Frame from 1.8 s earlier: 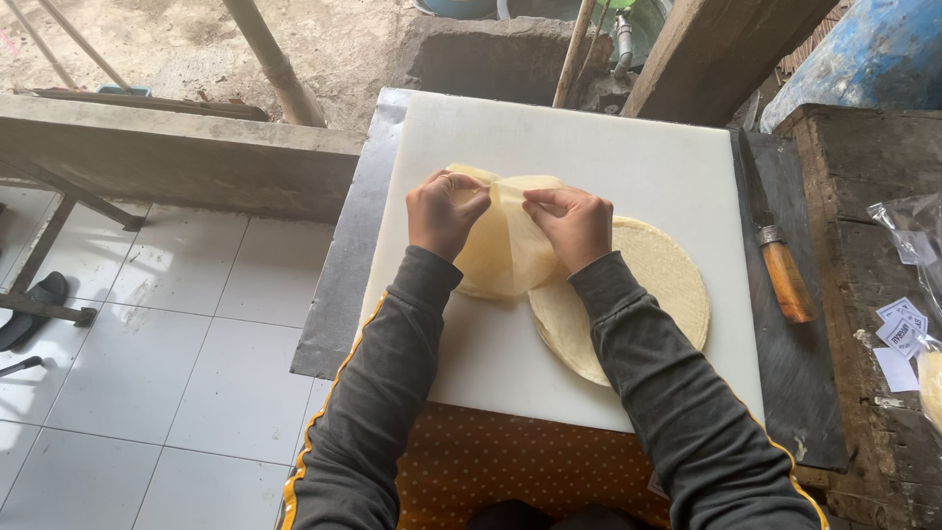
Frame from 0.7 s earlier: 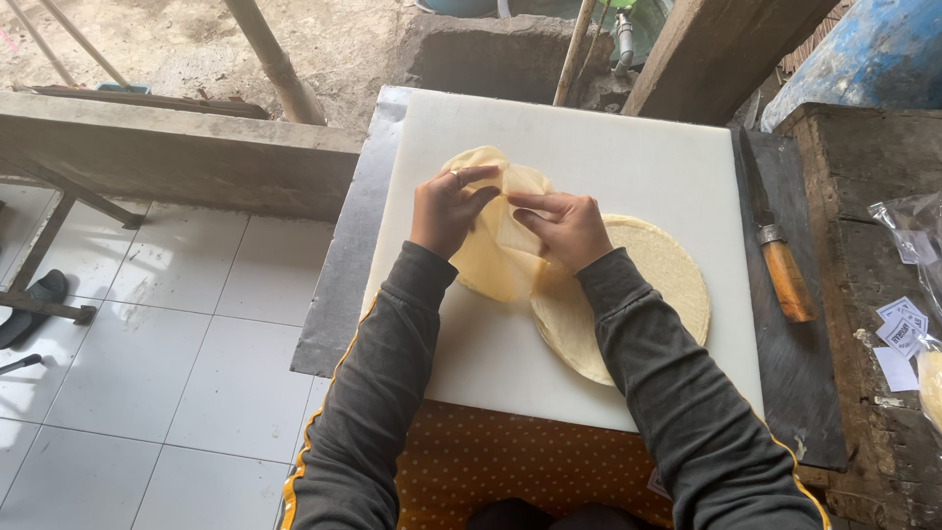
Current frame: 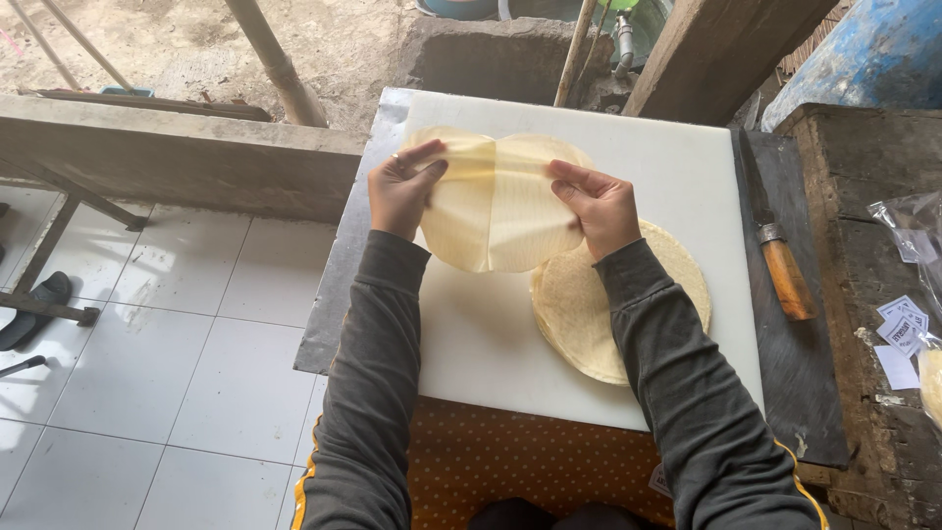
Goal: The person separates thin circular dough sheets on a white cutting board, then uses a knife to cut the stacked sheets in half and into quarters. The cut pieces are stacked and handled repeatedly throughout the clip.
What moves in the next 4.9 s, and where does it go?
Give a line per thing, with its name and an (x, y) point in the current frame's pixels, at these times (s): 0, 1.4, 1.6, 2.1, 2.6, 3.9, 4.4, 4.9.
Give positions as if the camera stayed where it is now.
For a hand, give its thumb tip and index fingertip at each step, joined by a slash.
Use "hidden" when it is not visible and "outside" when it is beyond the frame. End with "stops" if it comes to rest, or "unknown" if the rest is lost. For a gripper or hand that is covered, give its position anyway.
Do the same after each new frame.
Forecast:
thin round dough sheet: (536, 203) (635, 171) (670, 154) (515, 238) (544, 244) (624, 299) stops
thin round dough sheet: (449, 199) (444, 196) (441, 183) (441, 183) (441, 183) (443, 185) (483, 200) (548, 243)
left hand: (444, 163)/(438, 142) (404, 176)/(391, 158) (408, 170)/(370, 132) (466, 203)/(479, 182) (480, 221)/(473, 211) (519, 214)/(499, 206) (539, 208)/(538, 208) (536, 185)/(544, 159)
right hand: (555, 186)/(553, 165) (683, 154)/(703, 130) (682, 146)/(707, 115) (562, 195)/(556, 182) (597, 232)/(611, 209) (686, 247)/(697, 232) (565, 191)/(553, 199) (581, 227)/(558, 197)

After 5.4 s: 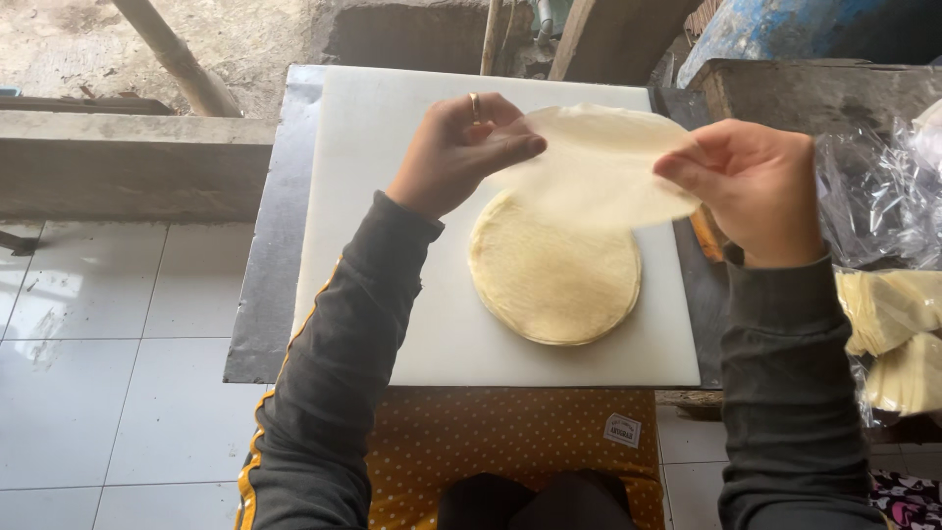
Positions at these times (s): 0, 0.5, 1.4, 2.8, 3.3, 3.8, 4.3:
thin round dough sheet: (596, 166) (557, 244) (558, 258) (560, 248) hidden hidden hidden
knife with wooden handle: (704, 228) (704, 228) (704, 228) (704, 228) (704, 159) (761, 172) (652, 163)
left hand: (531, 154)/(525, 146) (503, 301)/(506, 296) (501, 319)/(499, 311) (562, 279)/(545, 213) (631, 280)/(609, 210) (584, 208)/(561, 162) (380, 132)/(387, 132)
right hand: (664, 165)/(666, 160) (609, 304)/(605, 295) (614, 324)/(606, 317) (573, 271)/(580, 218) (689, 232)/(724, 208) (729, 218)/(742, 222) (634, 290)/(654, 271)

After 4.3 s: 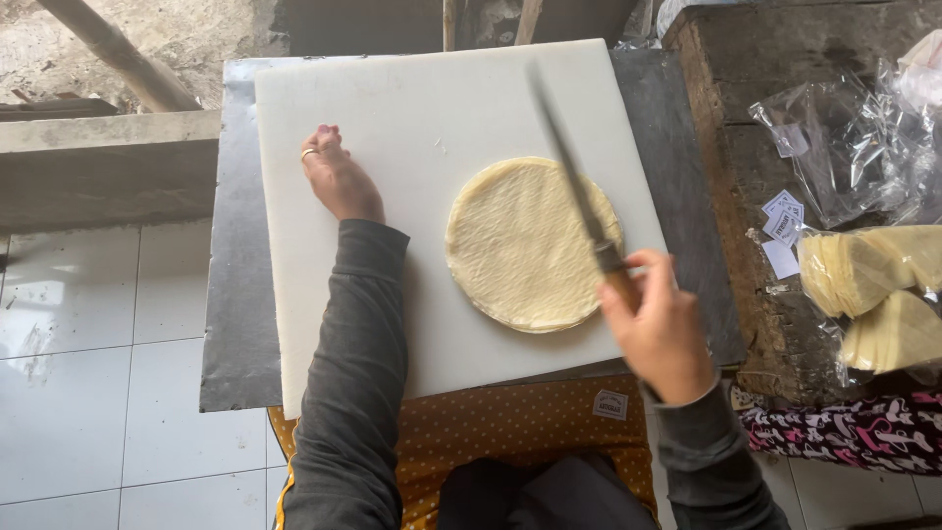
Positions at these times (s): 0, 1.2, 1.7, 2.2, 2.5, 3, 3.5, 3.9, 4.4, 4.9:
knife with wooden handle: (589, 221) (552, 240) (553, 247) (553, 254) (552, 252) (547, 251) (543, 253) (551, 270) stops
left hand: (321, 131)/(331, 128) (505, 205)/(500, 172) (500, 195)/(500, 168) (450, 157)/(455, 151) (519, 221)/(509, 181) (524, 226)/(507, 179) (529, 229)/(508, 180) (525, 224)/(505, 177) (525, 230)/(499, 189) (530, 234)/(510, 187)
right hand: (609, 283)/(630, 258) (551, 297)/(579, 293) (555, 301)/(584, 293) (554, 306)/(585, 293) (554, 302)/(581, 298) (554, 296)/(582, 286) (562, 286)/(577, 273) (560, 302)/(585, 292) (561, 297)/(587, 289) (558, 308)/(586, 296)

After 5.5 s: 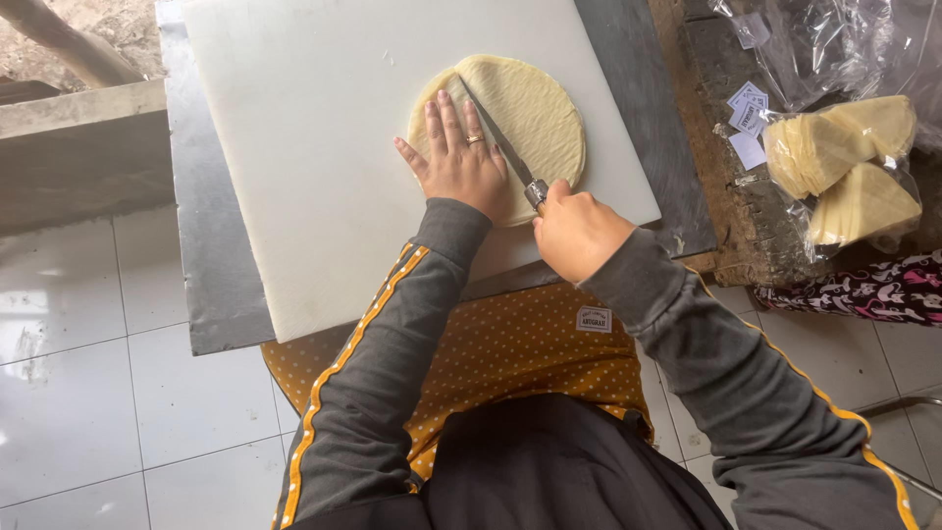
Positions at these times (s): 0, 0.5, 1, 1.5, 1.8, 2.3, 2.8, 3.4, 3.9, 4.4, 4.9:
knife with wooden handle: (525, 175) (521, 181) (529, 199) (524, 190) (528, 199) (534, 202) (534, 197) (528, 206) (526, 212) (530, 212) (526, 201)
left hand: (492, 148)/(463, 100) (491, 151)/(463, 100) (489, 146)/(460, 100) (488, 145)/(459, 96) (484, 144)/(457, 96) (485, 139)/(461, 91) (519, 199)/(496, 154) (518, 197)/(493, 153) stops
right hand: (539, 218)/(568, 205) (530, 221)/(552, 209) (544, 238)/(569, 228) (533, 225)/(556, 203) (544, 239)/(569, 235) (546, 238)/(573, 228) (552, 233)/(580, 237) (549, 243)/(581, 249) (543, 254)/(573, 247) (549, 255)/(578, 247) (543, 246)/(570, 227)

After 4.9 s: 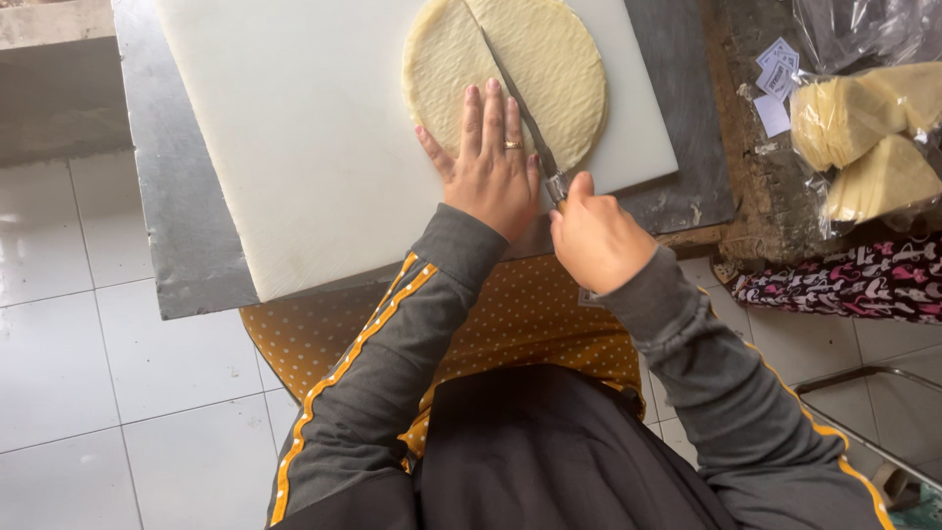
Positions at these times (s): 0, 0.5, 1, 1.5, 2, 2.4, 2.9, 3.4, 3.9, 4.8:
knife with wooden handle: (546, 165) (592, 136) (636, 13) outside stops
half-circle stack of dough sheets: (452, 85) (452, 85) (452, 85) (452, 85) (452, 85) (452, 85) (452, 85) (467, 92) (479, 85) (531, 89)
left hand: (531, 157)/(505, 101) (533, 171)/(508, 119) (458, 28)/(446, 21) (460, 28)/(443, 11) (457, 30)/(438, 14) (458, 33)/(439, 15) (458, 33)/(440, 16) (469, 53)/(429, 26) (465, 52)/(441, 15) (514, 85)/(514, 77)
right hand: (556, 216)/(586, 197) (609, 198)/(635, 189) (636, 91)/(658, 44) (534, 13)/outside (496, 23)/(495, 10) (493, 5)/outside (489, 2)/outside (506, 36)/outside (511, 44)/(489, 5) (513, 180)/(505, 137)

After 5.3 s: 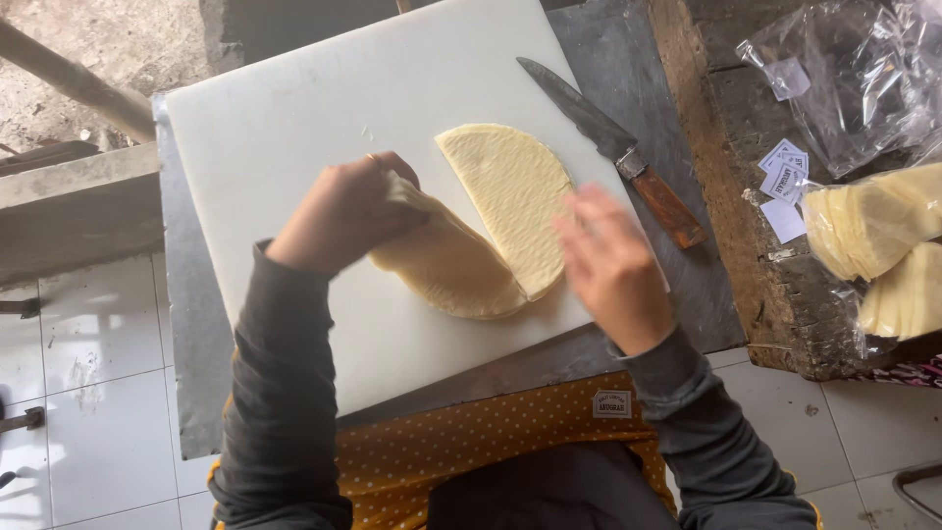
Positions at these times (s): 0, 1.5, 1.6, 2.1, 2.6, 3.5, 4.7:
knife with wooden handle: (621, 153) (553, 335) (553, 335) (545, 338) (536, 326) (624, 428) (635, 178)
half-circle stack of dough sheets: (446, 258) (448, 232) (449, 231) (448, 234) (447, 232) (444, 230) (443, 380)
left hand: (420, 216)/(414, 191) (434, 177)/(426, 160) (435, 177)/(426, 160) (432, 179)/(428, 162) (432, 180)/(427, 160) (425, 177)/(420, 157) (424, 407)/(405, 369)
right hand: (567, 237)/(561, 214) (584, 387)/(576, 342) (585, 391)/(578, 343) (580, 389)/(579, 347) (572, 369)/(573, 324) (675, 487)/(658, 427) (522, 391)/(484, 295)

